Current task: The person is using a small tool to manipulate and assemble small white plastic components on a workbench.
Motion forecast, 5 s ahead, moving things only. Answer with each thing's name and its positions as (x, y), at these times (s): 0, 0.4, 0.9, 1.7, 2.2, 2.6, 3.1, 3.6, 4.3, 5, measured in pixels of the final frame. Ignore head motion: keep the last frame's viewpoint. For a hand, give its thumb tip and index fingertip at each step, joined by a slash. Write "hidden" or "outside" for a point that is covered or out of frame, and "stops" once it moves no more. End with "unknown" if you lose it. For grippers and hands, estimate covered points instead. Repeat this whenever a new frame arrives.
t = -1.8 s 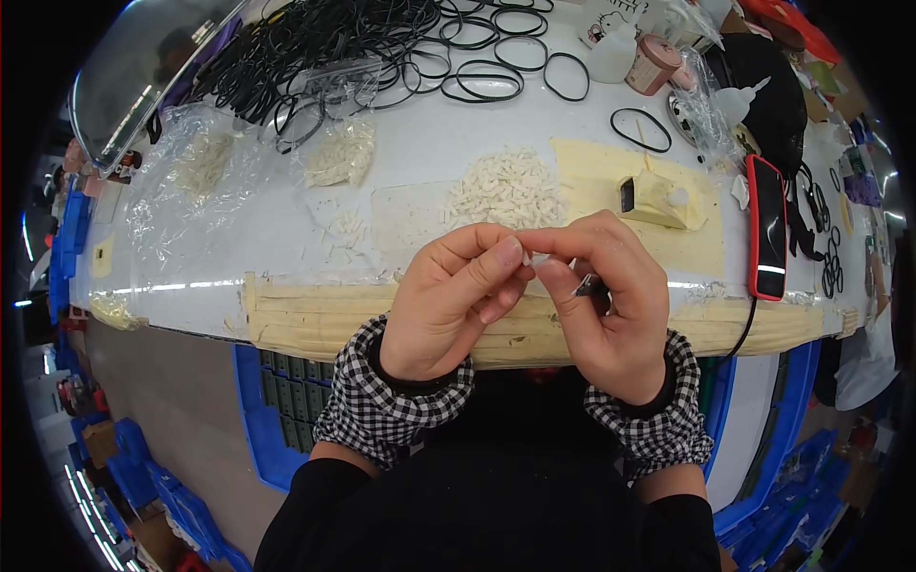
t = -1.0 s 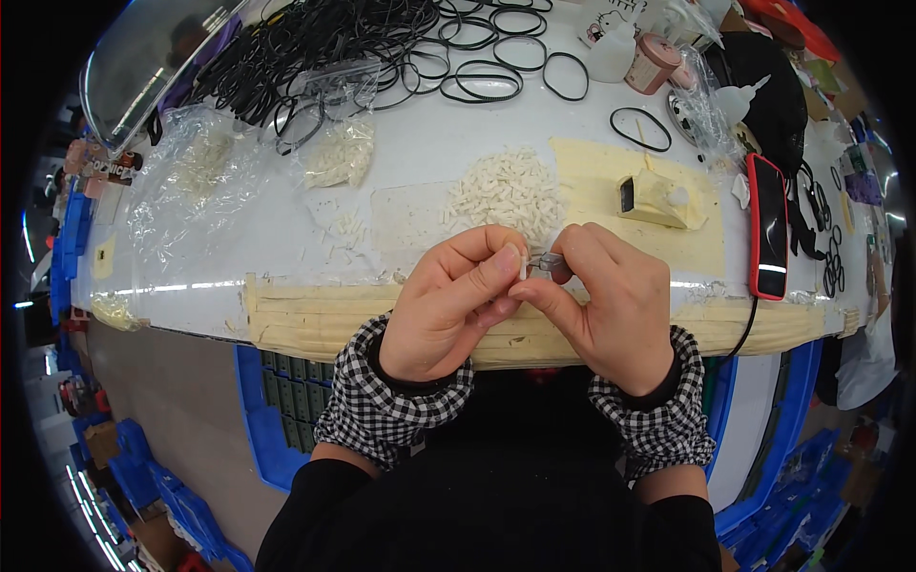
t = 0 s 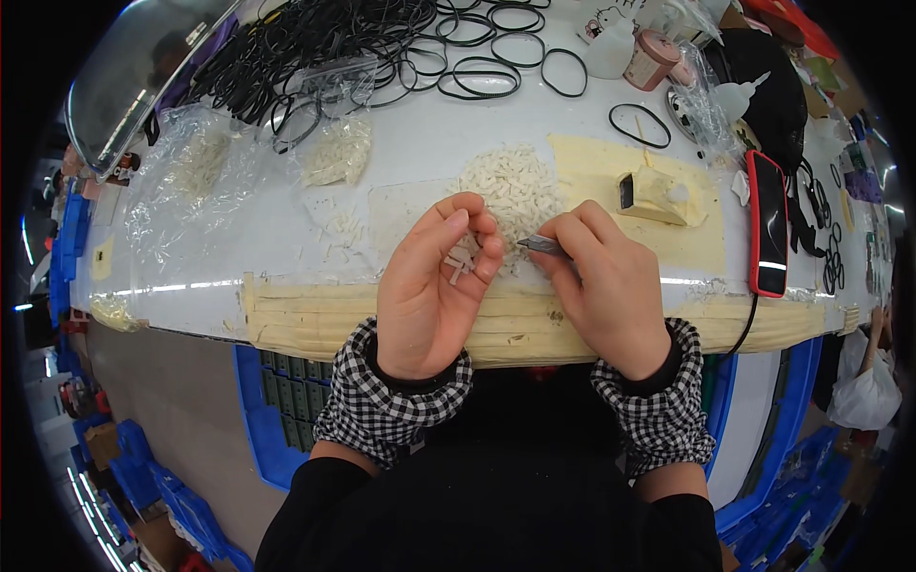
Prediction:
small metal blade: (544, 246) (577, 267) (586, 288) (548, 270) (547, 272) (547, 274) (560, 242) (593, 245) (564, 259) (541, 259)
small white plastic piece: hidden (535, 250) (532, 257) (517, 277) (517, 278) (517, 278) hidden hidden hidden hidden
left hand: (451, 215)/(476, 201) (505, 238)/(544, 245) (504, 238)/(518, 267) (499, 241)/(509, 266) (500, 243)/(508, 269) (500, 237)/(506, 273) (453, 212)/(485, 218) (488, 225)/(514, 221) (496, 233)/(514, 256) (495, 232)/(505, 255)
right hand: (549, 258)/(557, 240) (550, 260)/(556, 241) (541, 271)/(549, 254) (519, 287)/(570, 274) (520, 288)/(569, 277) (522, 290)/(570, 280) (554, 247)/(561, 234) (570, 248)/(575, 231) (522, 289)/(556, 260) (514, 274)/(563, 266)

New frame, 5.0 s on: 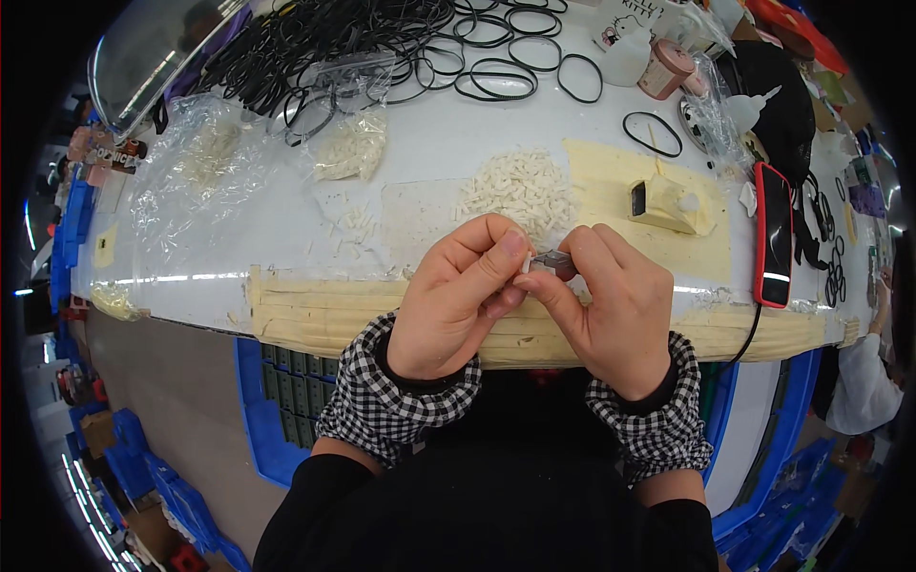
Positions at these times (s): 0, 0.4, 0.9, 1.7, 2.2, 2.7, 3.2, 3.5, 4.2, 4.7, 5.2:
small metal blade: (554, 262) (554, 263) (555, 268) (555, 269) (637, 239) (576, 243) (581, 281) (607, 279) (568, 268) (568, 279) (625, 256)
handful of white plastic pieces: hidden hidden hidden hidden (497, 283) (491, 262) hidden hidden hidden hidden (491, 273)
small white plastic piece: hidden hidden hidden hidden hidden hidden (546, 255) (546, 263) (543, 270) (546, 278) hidden
left hand: (510, 234)/(519, 257) (510, 236)/(520, 256) (509, 237)/(521, 254) (511, 235)/(521, 255) (500, 227)/(518, 242) (486, 217)/(514, 211) (527, 252)/(547, 265) (526, 251)/(536, 265) (521, 251)/(538, 262) (527, 259)/(540, 268) (497, 234)/(517, 229)
right hand: (527, 276)/(575, 270) (528, 275)/(577, 272) (523, 283)/(572, 279) (526, 283)/(577, 277) (609, 234)/(626, 233) (578, 253)/(590, 240) (558, 265)/(570, 248) (567, 265)/(572, 249) (536, 293)/(579, 275) (539, 301)/(582, 288) (606, 263)/(618, 252)

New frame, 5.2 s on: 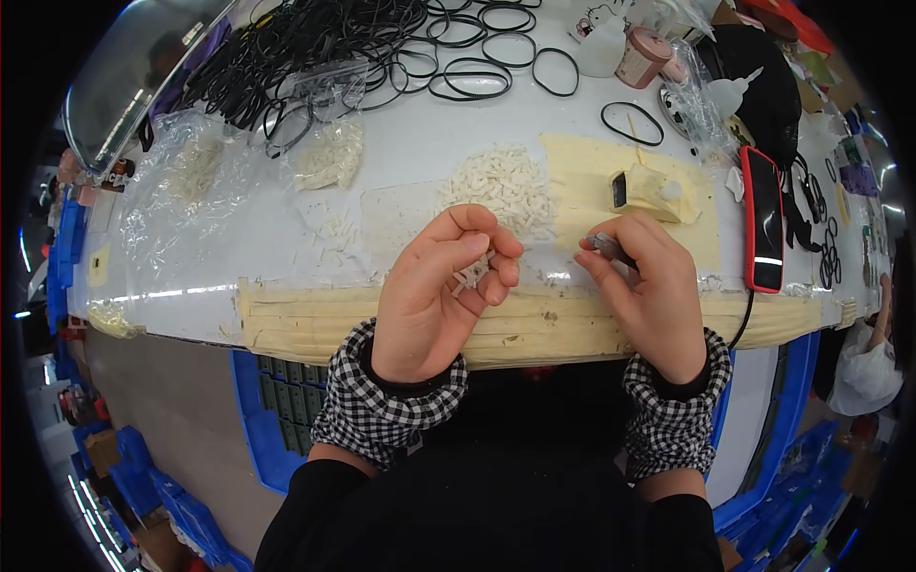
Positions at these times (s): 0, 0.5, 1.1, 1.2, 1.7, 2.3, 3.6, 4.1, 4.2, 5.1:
small metal blade: (610, 249) (600, 252) (562, 294) (565, 300) (550, 255) (543, 262) (557, 232) (562, 265) (565, 275) (538, 266)
small white plastic piece: hidden hidden hidden hidden hidden hidden hidden (523, 257) (517, 264) (509, 270)
left hand: (475, 234)/(495, 228) (500, 233)/(521, 242) (487, 236)/(515, 256) (488, 239)/(516, 258) (491, 241)/(507, 255) (492, 247)/(507, 256) (453, 217)/(480, 201) (499, 244)/(513, 247) (497, 242)/(511, 251) (492, 238)/(505, 272)
right hand: (590, 257)/(603, 246) (580, 256)/(578, 241) (547, 273)/(517, 230) (540, 274)/(518, 232) (511, 287)/(547, 249) (512, 283)/(564, 269) (558, 241)/(568, 228) (535, 268)/(543, 250) (530, 275)/(540, 256) (506, 285)/(561, 273)

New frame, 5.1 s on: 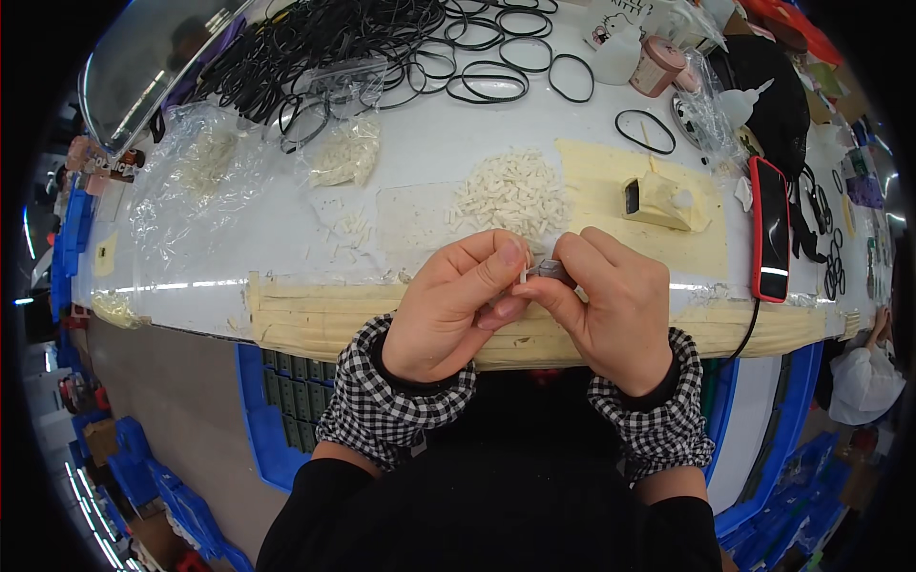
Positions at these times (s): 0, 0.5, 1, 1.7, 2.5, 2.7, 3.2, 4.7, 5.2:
small metal blade: (551, 269) (629, 239) (571, 243) (584, 301) (557, 275) (570, 272) (559, 277) (585, 253) (641, 269)
handful of white plastic pieces: hidden (502, 286) (491, 270) hidden hidden hidden hidden (481, 276) (487, 268)
small white plastic piece: hidden hidden hidden (531, 249) (530, 281) (532, 280) (532, 285) (498, 245) hidden
left hand: (508, 240)/(520, 274) (506, 232)/(522, 260) (488, 221)/(518, 231) (514, 245)/(526, 263) (509, 247)/(524, 272) (512, 250)/(524, 269) (516, 255)/(525, 270) (476, 216)/(497, 238) (471, 215)/(510, 230)
right hand: (520, 286)/(574, 277) (589, 236)/(617, 242) (584, 248)/(585, 230) (548, 259)/(555, 249) (528, 299)/(567, 277) (533, 297)/(573, 279) (530, 301)/(573, 280) (569, 259)/(566, 228) (629, 273)/(617, 244)

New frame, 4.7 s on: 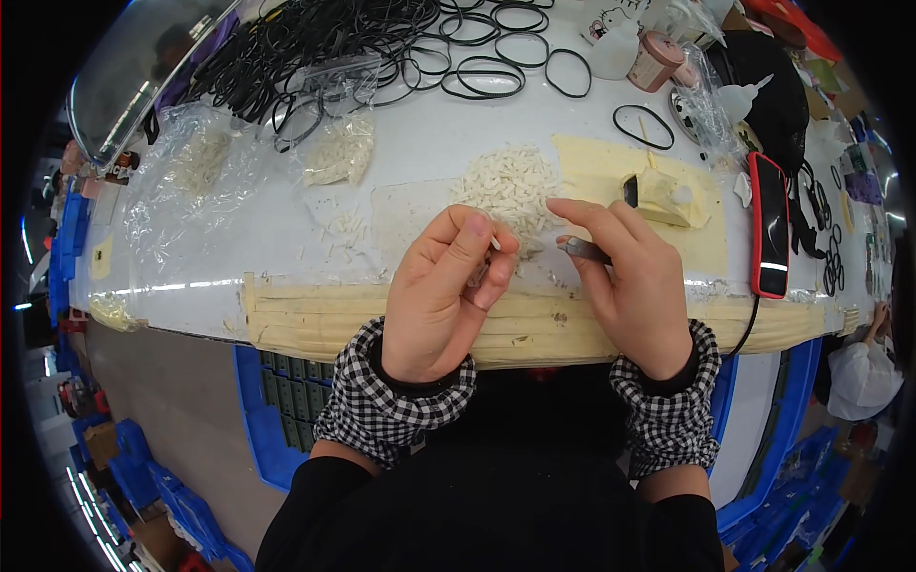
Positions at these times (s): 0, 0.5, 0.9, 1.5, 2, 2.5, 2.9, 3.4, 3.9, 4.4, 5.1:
small metal blade: (582, 250) (639, 265) (582, 259) (577, 313) (584, 322) (575, 279) (546, 257) (549, 260) (597, 268) (569, 265) (541, 299)
left hand: (472, 213)/(493, 236) (467, 213)/(507, 228) (490, 225)/(518, 229) (511, 242)/(528, 259) (512, 248)/(537, 261) (501, 239)/(526, 251) unknown
right hand: (567, 256)/(563, 225) (627, 270)/(615, 241) (595, 268)/(594, 246) (542, 273)/(552, 255) (539, 272)/(534, 237) (525, 281)/(542, 230) (517, 272)/(565, 263) (520, 276)/(567, 270) (583, 274)/(592, 258) (574, 273)/(575, 251) (533, 257)/(539, 245)

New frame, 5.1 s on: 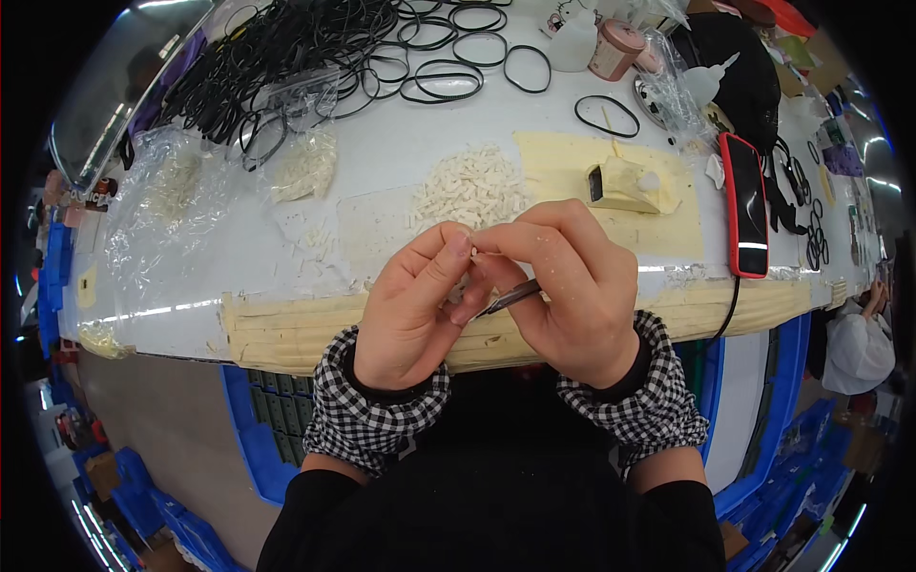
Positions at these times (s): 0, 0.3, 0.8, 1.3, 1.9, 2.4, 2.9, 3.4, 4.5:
small metal blade: (507, 299) (509, 321) (512, 259) (513, 268) (698, 247) (647, 262) (536, 289) (522, 261) (697, 261)
small white plastic piece: (474, 253) (478, 254) (484, 266) (486, 270) hidden hidden hidden hidden hidden
left hand: (458, 235)/(477, 259) (457, 231)/(477, 258) (462, 241)/(475, 259) (463, 243)/(477, 261) (452, 230)/(474, 245) (470, 240)/(501, 247) (478, 252)/(494, 264) (473, 249)/(493, 270) (445, 236)/(472, 225)
right hand: (496, 258)/(499, 245) (490, 274)/(501, 257) (485, 281)/(535, 265) (489, 287)/(542, 274) (670, 236)/(680, 236) (628, 258)/(638, 249) (510, 279)/(523, 256) (491, 288)/(536, 265) (679, 268)/(688, 261)

